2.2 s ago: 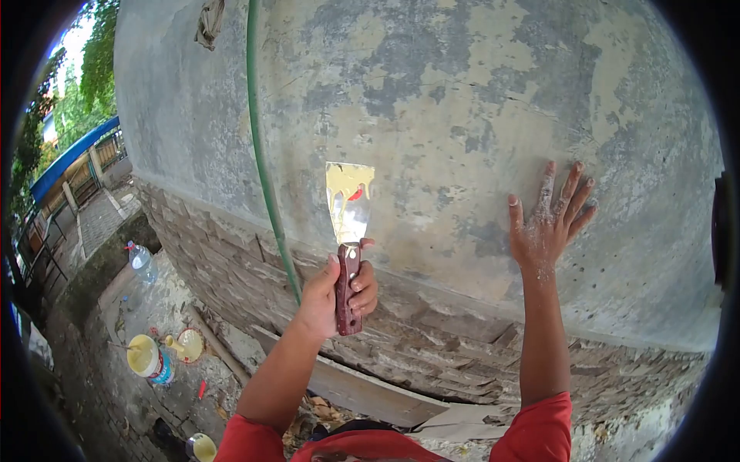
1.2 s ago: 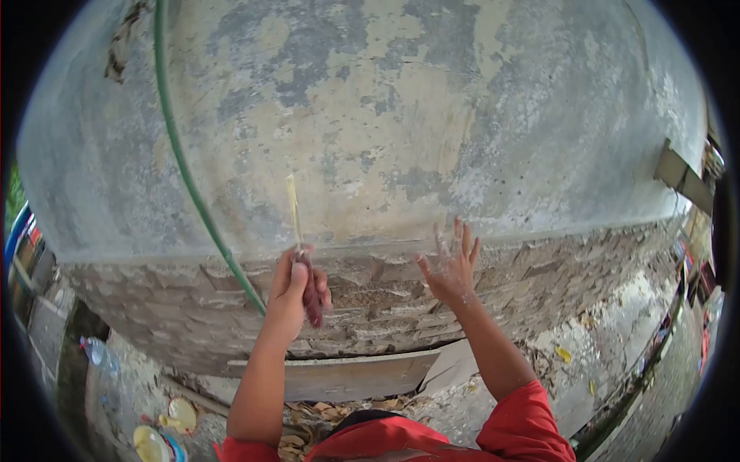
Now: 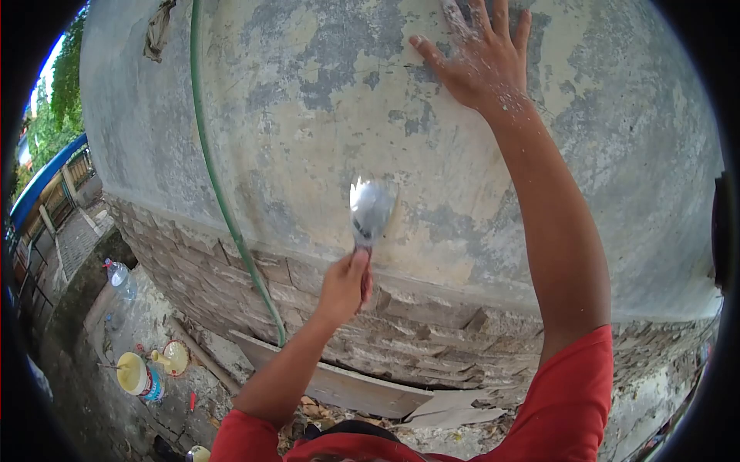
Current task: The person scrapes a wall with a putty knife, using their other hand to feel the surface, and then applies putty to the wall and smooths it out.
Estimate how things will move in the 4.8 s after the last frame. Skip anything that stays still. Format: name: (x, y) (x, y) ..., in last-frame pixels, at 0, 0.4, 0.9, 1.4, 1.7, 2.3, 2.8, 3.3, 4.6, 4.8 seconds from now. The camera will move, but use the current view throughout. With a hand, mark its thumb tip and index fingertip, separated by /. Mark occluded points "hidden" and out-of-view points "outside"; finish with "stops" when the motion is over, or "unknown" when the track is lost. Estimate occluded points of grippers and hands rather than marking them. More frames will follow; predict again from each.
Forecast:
putty knife with dark red handle: (364, 241) (318, 214) (287, 151) (268, 220) (261, 184) (265, 172) (180, 253) (199, 199) (178, 205) (158, 159)
left hand: (363, 238)/(369, 264) (315, 207)/(326, 239) (285, 167)/(298, 202) (269, 207)/(276, 239) (262, 192)/(268, 225) (262, 177)/(269, 215) (181, 254)/(192, 276) (193, 193)/(200, 217) (176, 198)/(181, 224) (157, 160)/(163, 185)

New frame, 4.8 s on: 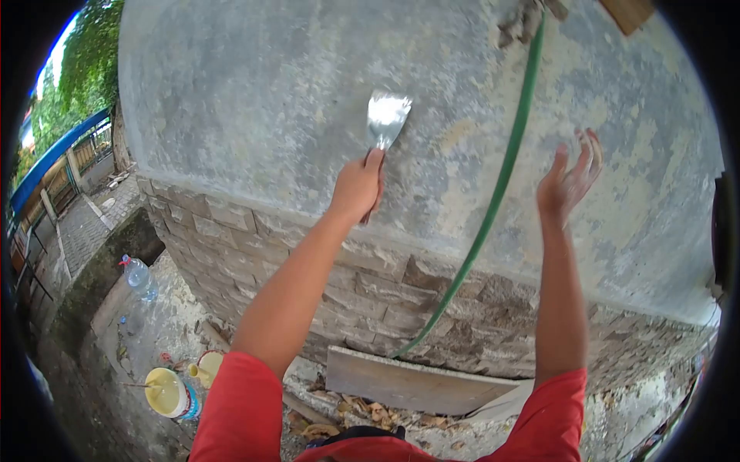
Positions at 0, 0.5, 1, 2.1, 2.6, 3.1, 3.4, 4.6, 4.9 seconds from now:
putty knife with dark red handle: (379, 150) (303, 125) (292, 116) (302, 196) (309, 210) (295, 173) (292, 195) (297, 176) (334, 143)
left hand: (380, 150)/(381, 187) (299, 130)/(305, 164) (289, 120)/(293, 152) (300, 182)/(305, 213) (305, 196)/(311, 227) (290, 163)/(297, 196) (287, 180)/(293, 210) (294, 170)/(298, 201) (332, 144)/(334, 182)
right hand: (546, 144)/(560, 123) (388, 135)/(408, 96) (372, 105)/(385, 63) (360, 113)/(367, 71) (363, 118)/(365, 75) (360, 121)/(363, 77) (358, 121)/(365, 77) (360, 120)/(364, 78) (370, 117)/(370, 93)

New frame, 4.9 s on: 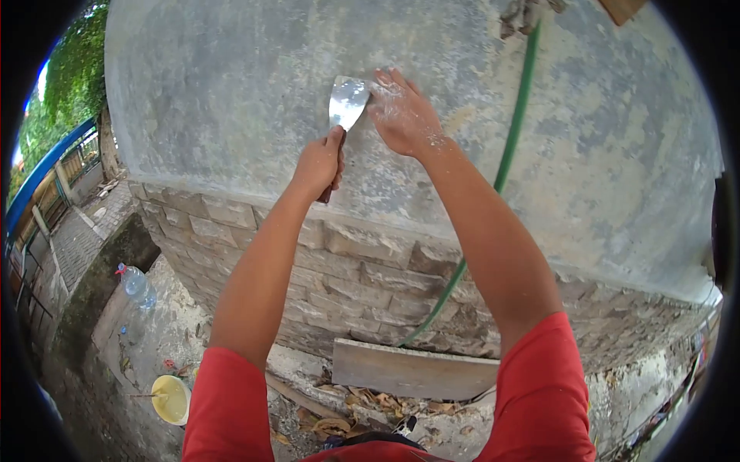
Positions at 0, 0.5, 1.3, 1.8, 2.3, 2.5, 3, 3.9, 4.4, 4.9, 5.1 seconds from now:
putty knife with dark red handle: (339, 133) (415, 148) (419, 177) (428, 155) (420, 270) (532, 283) (599, 184) (567, 201) (575, 188) (604, 197) (620, 202)
left hand: (337, 134)/(339, 172) (415, 155)/(410, 188) (423, 176)/(414, 207) (432, 155)/(425, 191) (424, 271)/(427, 292) (535, 283)/(527, 302) (599, 190)/(590, 214) (569, 205)/(563, 229) (579, 187)/(571, 211) (608, 197)/(597, 221) (622, 207)/(611, 227)
right hand: (374, 106)/(373, 82) (563, 213)/(567, 194) (591, 252)/(597, 235) (581, 277)/(587, 258) (593, 256)/(602, 234) (608, 229)/(621, 206) (621, 197)/(636, 176) (617, 200)/(634, 181) (611, 206)/(629, 189) (607, 218)/(622, 198) (620, 227)/(633, 204)

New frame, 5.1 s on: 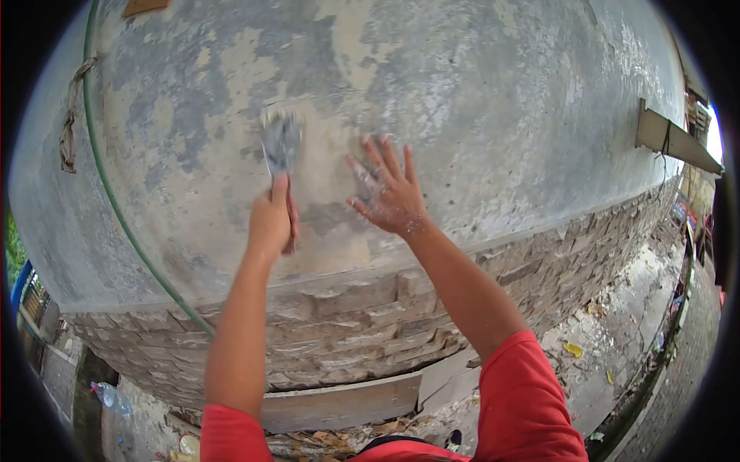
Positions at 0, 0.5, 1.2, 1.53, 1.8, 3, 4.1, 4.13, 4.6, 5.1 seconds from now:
putty knife with dark red handle: (282, 177) (370, 123) (399, 222) (361, 101) (404, 221) (538, 181) (537, 137) (538, 131) (538, 136) (533, 164)
left hand: (286, 181)/(294, 216) (369, 122)/(384, 161) (389, 210)/(407, 237) (354, 93)/(376, 131) (404, 213)/(411, 243) (542, 173)/(540, 196) (539, 139)/(541, 161) (539, 128)/(541, 151) (542, 136)/(538, 159) (536, 164)/(538, 189)
right hand: (353, 196)/(351, 152) (484, 115)/(494, 83) unknown

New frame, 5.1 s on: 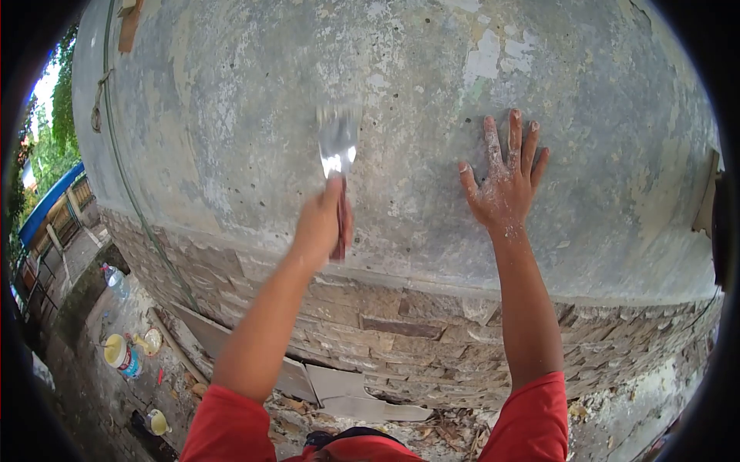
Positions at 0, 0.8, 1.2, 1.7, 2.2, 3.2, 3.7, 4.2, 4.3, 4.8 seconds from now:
putty knife with dark red handle: (336, 178) (368, 246) (367, 256) (369, 255) (382, 235) (377, 209) (323, 211) (326, 247) (325, 241) (325, 201)
left hand: (336, 180)/(347, 220) (369, 244)/(374, 274) (371, 253)/(373, 280) (371, 248)/(376, 276) (387, 223)/(388, 258) (376, 210)/(382, 243) (322, 219)/(333, 250) (325, 237)/(331, 268) (327, 230)/(330, 261) (325, 212)/(332, 245)

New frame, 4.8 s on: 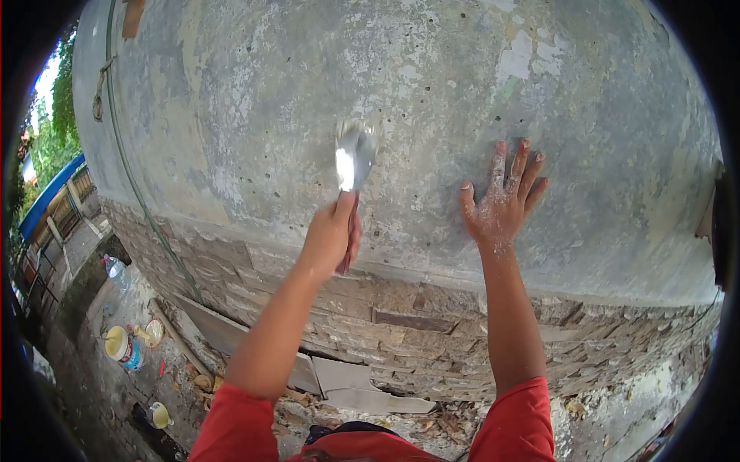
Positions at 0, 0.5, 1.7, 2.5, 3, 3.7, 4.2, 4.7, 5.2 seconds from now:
putty knife with dark red handle: (349, 194) (358, 218) (401, 243) (406, 251) (405, 252) (391, 220) (368, 215) (336, 217) (244, 229)
left hand: (349, 205)/(355, 239) (358, 211)/(365, 245) (405, 237)/(407, 268) (409, 245)/(412, 274) (407, 248)/(412, 277) (392, 224)/(398, 257) (370, 219)/(378, 254) (332, 210)/(346, 246) (236, 212)/(251, 241)

